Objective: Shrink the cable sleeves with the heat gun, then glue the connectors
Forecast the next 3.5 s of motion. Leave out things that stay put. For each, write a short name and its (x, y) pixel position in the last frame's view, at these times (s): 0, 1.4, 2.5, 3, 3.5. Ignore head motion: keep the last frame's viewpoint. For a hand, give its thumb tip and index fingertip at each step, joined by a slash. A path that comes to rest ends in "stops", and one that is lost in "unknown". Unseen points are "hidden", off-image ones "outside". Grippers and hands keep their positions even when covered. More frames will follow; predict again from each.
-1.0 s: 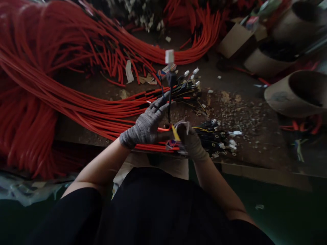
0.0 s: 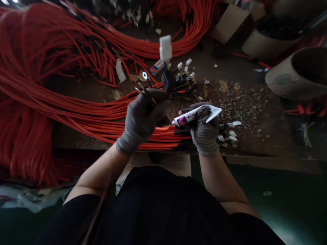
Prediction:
white glue tube: (195, 114) (249, 119) (233, 116) (257, 128) hidden
red cable with white connector and ring terminals: (165, 127) (180, 121) (189, 114) hidden hidden
left hand: (172, 104)/(172, 104) (158, 128)/(158, 124) (178, 125)/(177, 113) (197, 124)/(196, 121) (201, 110)/(198, 112)
right hand: (201, 104)/(192, 108) (258, 107)/(232, 93) (245, 99)/(220, 95) (267, 114)/(242, 115) unknown

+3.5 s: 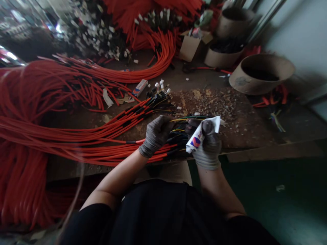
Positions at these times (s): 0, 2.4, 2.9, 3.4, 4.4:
white glue tube: hidden hidden (164, 124) (155, 137) (179, 132)
red cable with white connector and ring terminals: (162, 128) (146, 146) (139, 140) (144, 140) (159, 145)
left hand: (173, 121)/(173, 123) (130, 141)/(154, 125) (133, 135)/(142, 120) (133, 103)/(132, 103) (184, 183)/(189, 175)

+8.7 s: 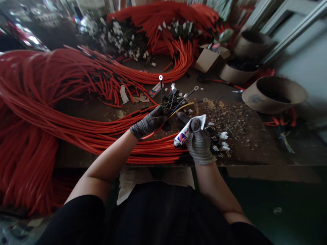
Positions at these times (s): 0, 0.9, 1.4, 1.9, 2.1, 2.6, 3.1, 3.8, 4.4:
white glue tube: (189, 129) (176, 133) (164, 135) (165, 131) (166, 124) (167, 126) (165, 148) (213, 123) (242, 127)
red cable with white connector and ring terminals: (152, 133) (151, 139) (149, 139) (147, 139) (148, 139) (146, 140) (155, 147) (162, 131) (168, 135)
left hand: (171, 119)/(166, 116) (137, 128)/(154, 123) unknown
right hand: (192, 117)/(179, 116) (179, 128)/(173, 129) (170, 129)/(165, 130) (166, 125)/(162, 130) (175, 119)/(170, 120) (171, 118)/(166, 123) (164, 142)/(163, 145) (218, 118)/(196, 109) (238, 121)/(225, 116)

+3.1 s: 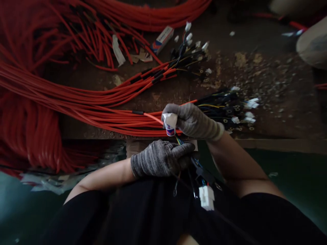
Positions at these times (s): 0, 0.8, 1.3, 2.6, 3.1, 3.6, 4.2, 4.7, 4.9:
white glue tube: (170, 122) (237, 87) (283, 93) (206, 91) (218, 96) (238, 95) (265, 94) (274, 100) (277, 102)
red cable with white connector and ring terminals: (157, 120) (167, 101) (175, 106) hidden hidden hidden hidden hidden hidden
red cable with white connector and ring terminals: hidden hidden hidden (173, 113) (171, 101) (175, 100) (185, 109) (181, 109) (182, 109)
left hand: (190, 158)/(193, 146) (138, 110)/(139, 109) (164, 103)/(164, 96) (191, 110)/(180, 112) (190, 100)/(188, 94) (197, 95)/(191, 94) (201, 109)/(192, 109) stops
right hand: (169, 115)/(167, 118) (260, 75)/(223, 63) (293, 79)/(271, 71) (198, 84)/(178, 83) (218, 93)/(192, 98) unknown

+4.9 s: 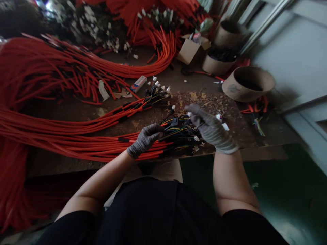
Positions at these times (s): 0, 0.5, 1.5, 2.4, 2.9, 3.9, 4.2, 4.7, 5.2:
red cable with white connector and ring terminals: (153, 135) (153, 141) (154, 142) (153, 140) (154, 140) (151, 142) (150, 144) (150, 146) (151, 146)
left hand: (165, 135)/(163, 133) (191, 154)/(199, 149) (185, 170)/(184, 168) (183, 165)/(183, 160) (185, 163)/(186, 161) (163, 142)/(167, 139) (163, 143)/(165, 142) (163, 146)/(163, 144) (163, 146)/(164, 145)
right hand: (195, 116)/(191, 111) (203, 153)/(198, 147) (187, 172)/(187, 177) (187, 171)/(187, 176) (190, 166)/(191, 177) (196, 152)/(191, 152) (197, 147)/(192, 147) (171, 147)/(167, 143) (172, 146)/(169, 144)

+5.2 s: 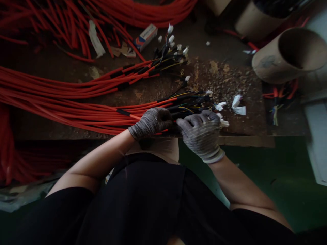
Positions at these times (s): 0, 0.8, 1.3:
red cable with white connector and ring terminals: (156, 122) (156, 118) (162, 104)
left hand: (171, 123)/(170, 122) (169, 120)/(169, 120) (173, 104)/(171, 104)
right hand: (182, 124)/(177, 122) (196, 131)/(197, 128) (196, 110)/(186, 111)

